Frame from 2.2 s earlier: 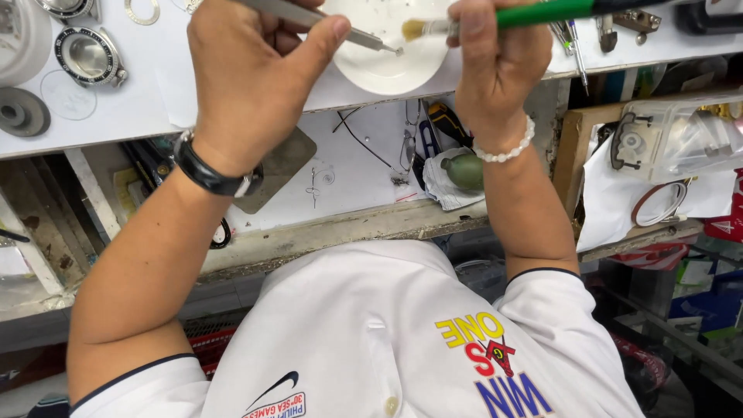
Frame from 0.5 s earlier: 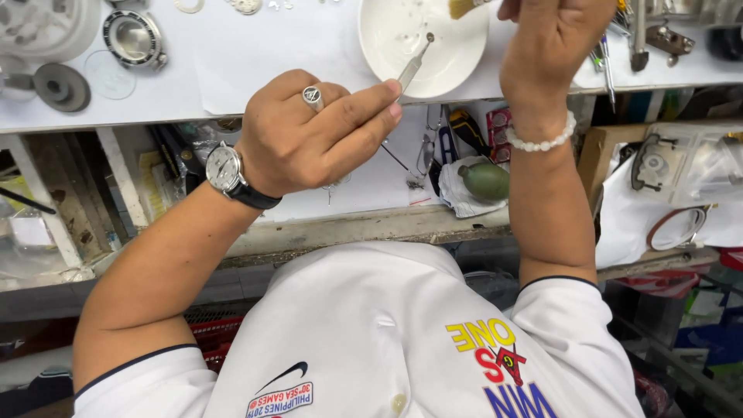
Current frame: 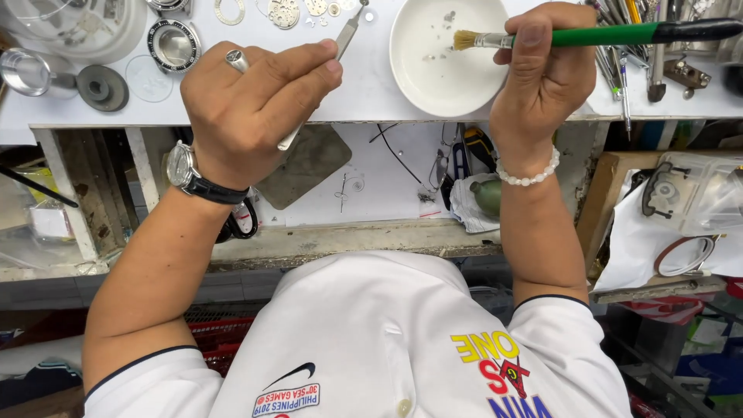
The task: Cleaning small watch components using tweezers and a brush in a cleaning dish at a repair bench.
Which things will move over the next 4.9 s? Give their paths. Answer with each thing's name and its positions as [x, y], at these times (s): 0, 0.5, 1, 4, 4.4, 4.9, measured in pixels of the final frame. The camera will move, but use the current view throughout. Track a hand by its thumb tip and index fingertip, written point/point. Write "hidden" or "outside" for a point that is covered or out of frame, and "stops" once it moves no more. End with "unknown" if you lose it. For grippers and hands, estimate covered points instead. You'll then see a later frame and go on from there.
metal tweezers: [324, 74] [309, 70] [353, 88] [393, 118] [349, 104] [301, 47]
green-handled brush: [592, 36] [598, 40] [598, 52] hidden [590, 21] [590, 34]
left hand: [315, 58]/[333, 69] [322, 60]/[316, 59] [374, 94]/[356, 68] [392, 106]/[395, 113] [347, 97]/[359, 97] [312, 25]/[307, 31]
right hand: [543, 29]/[518, 30] [548, 37]/[520, 32] [541, 48]/[531, 12] unknown

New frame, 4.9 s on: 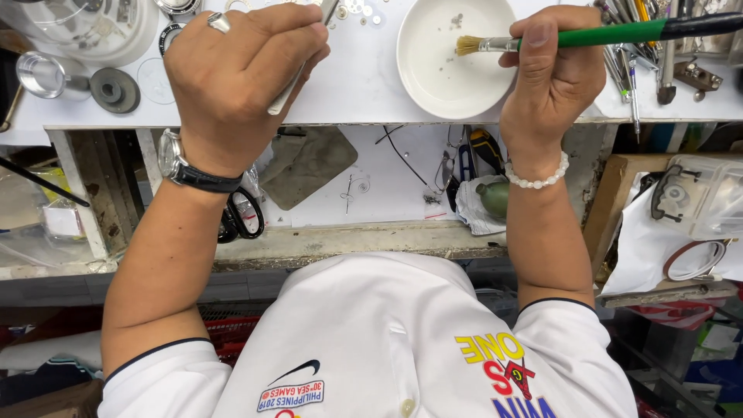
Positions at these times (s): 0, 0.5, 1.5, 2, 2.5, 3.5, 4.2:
metal tweezers: [308, 49] [346, 92] [383, 80] [380, 74] [371, 73] [245, 5] [388, 84]
green-handled brush: [598, 35] [598, 42] [574, 51] [541, 40] [509, 30] [601, 44] [600, 59]
left hand: [319, 28]/[314, 33] [372, 86]/[355, 76] [408, 75]/[397, 65] [405, 62]/[392, 63] [399, 65]/[385, 59] outside/[267, 9] [410, 84]/[398, 70]
right hand: [549, 28]/[523, 30] [562, 35]/[556, 8] [553, 38]/[544, 14] unknown

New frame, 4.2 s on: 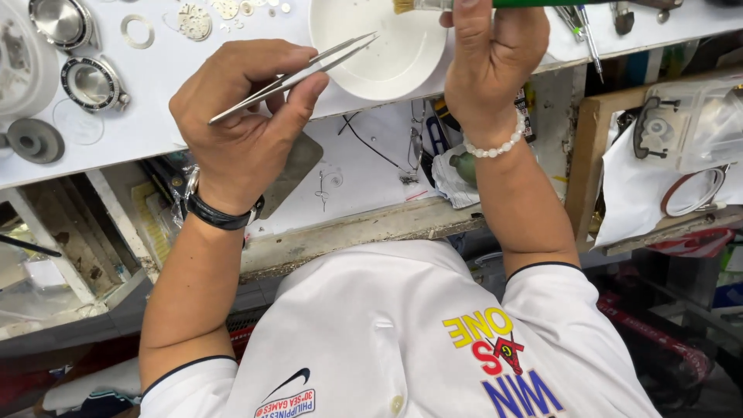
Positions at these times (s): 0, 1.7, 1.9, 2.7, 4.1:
metal tweezers: [295, 78] [291, 76] [275, 74] [182, 13] [305, 70]
left hand: [319, 74]/[300, 60] [316, 61]/[303, 55] [300, 61]/[283, 53] outside/[193, 5] [325, 67]/[311, 56]

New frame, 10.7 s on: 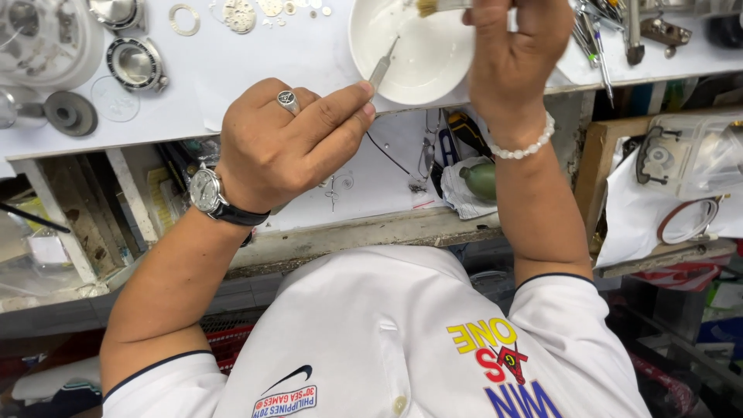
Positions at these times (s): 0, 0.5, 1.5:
metal tweezers: [358, 111] [287, 68] [312, 81]
green-handled brush: hidden [553, 0] [535, 27]
left hand: [362, 103]/[357, 115] [280, 50]/[290, 64] [335, 79]/[319, 63]

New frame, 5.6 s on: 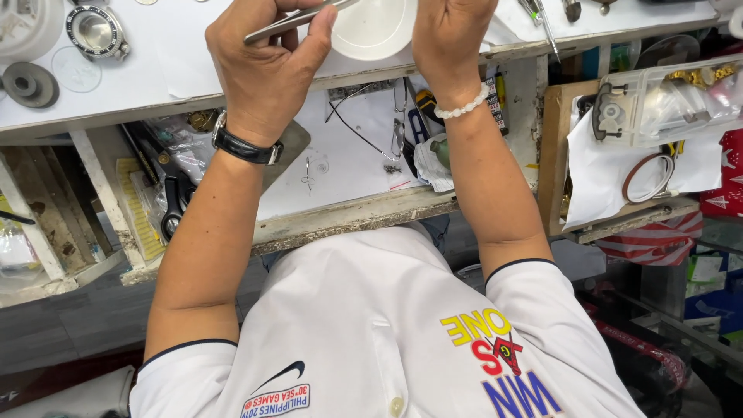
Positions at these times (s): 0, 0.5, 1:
metal tweezers: [311, 13] [308, 17] [288, 19]
left hand: [329, 6]/[321, 8] [330, 7]/[310, 25] [309, 12]/[296, 4]

